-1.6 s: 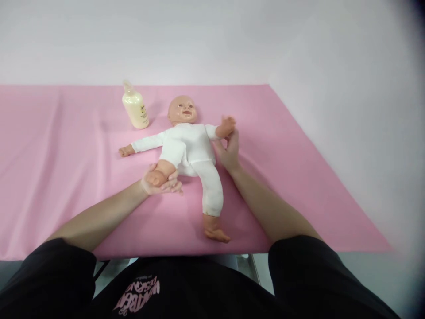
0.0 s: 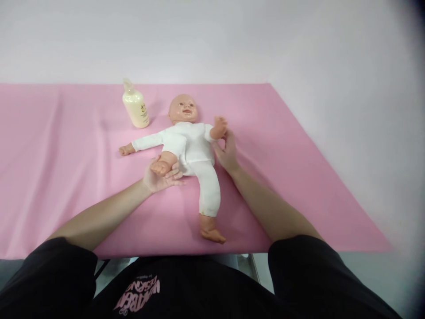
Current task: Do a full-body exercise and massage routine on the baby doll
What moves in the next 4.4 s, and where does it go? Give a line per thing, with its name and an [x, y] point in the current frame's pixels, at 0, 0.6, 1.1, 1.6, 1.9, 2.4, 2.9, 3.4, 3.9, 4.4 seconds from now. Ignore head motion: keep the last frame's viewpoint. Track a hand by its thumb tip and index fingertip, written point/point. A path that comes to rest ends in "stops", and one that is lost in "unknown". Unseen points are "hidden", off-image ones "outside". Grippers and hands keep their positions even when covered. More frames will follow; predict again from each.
left hand: [159, 150]/[167, 166] [157, 178]/[173, 190] [157, 216]/[172, 204] [157, 170]/[169, 182] [165, 162]/[172, 176] [166, 162]/[174, 177] [157, 187]/[173, 197] [165, 229]/[186, 222] [157, 152]/[167, 172] [167, 148]/[174, 168]
right hand: [212, 141]/[216, 128] [211, 140]/[214, 128] [233, 129]/[241, 119] [216, 137]/[220, 126] [202, 147]/[200, 136] [201, 148]/[197, 138] [220, 135]/[225, 124] [237, 129]/[242, 123] [217, 137]/[224, 124] [205, 147]/[195, 141]

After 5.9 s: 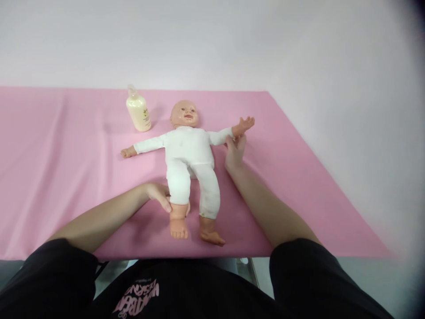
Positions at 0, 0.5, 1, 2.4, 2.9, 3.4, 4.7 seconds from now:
left hand: [167, 211]/[182, 209] [172, 213]/[185, 201] [154, 165]/[167, 182] [168, 163]/[178, 179] unknown
right hand: [226, 136]/[234, 128] [232, 136]/[240, 128] [221, 138]/[230, 127] [206, 149]/[199, 141] [231, 135]/[238, 126] [225, 138]/[234, 127] [229, 136]/[236, 128]

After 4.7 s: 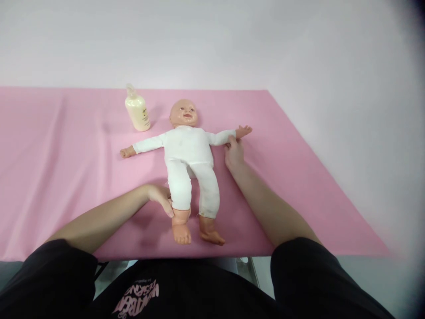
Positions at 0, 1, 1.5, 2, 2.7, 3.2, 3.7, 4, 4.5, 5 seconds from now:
left hand: [170, 212]/[183, 206] [165, 163]/[175, 180] unknown
right hand: [228, 135]/[235, 128] [202, 151]/[197, 143] [230, 135]/[235, 128] [231, 134]/[237, 126] [207, 148]/[207, 136] [236, 134]/[238, 127] [223, 138]/[230, 126] [204, 151]/[200, 143] [214, 142]/[219, 131] [232, 134]/[238, 127]

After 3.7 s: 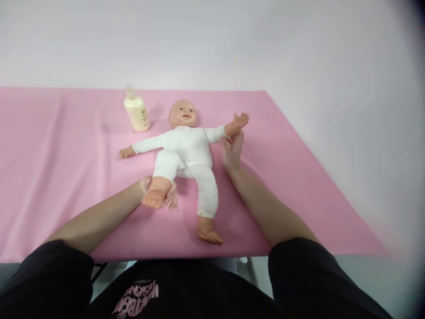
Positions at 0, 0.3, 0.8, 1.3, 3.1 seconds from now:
left hand: [151, 177]/[164, 184] [161, 159]/[171, 175] [158, 177]/[173, 192] unknown
right hand: [221, 138]/[229, 127] [203, 152]/[199, 143] [213, 143]/[218, 132] [231, 135]/[237, 128] [227, 136]/[234, 127]

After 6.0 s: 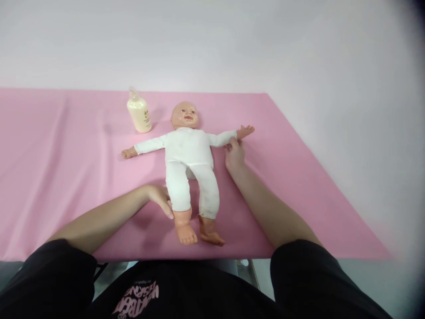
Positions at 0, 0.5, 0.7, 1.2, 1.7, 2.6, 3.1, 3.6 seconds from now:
right hand: [231, 138]/[233, 133] [209, 150]/[210, 138] [206, 152]/[199, 145] [224, 139]/[232, 129] [230, 138]/[235, 130] [209, 147]/[210, 138] [231, 137]/[234, 133] [216, 143]/[223, 133]

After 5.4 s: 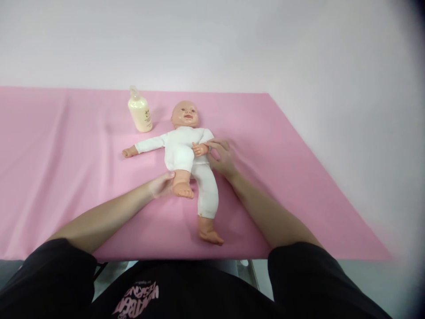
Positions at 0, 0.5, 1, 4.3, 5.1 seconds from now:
right hand: [207, 152]/[204, 145] [219, 141]/[226, 132] [230, 138]/[237, 132] [223, 139]/[232, 131] [212, 146]/[217, 136]

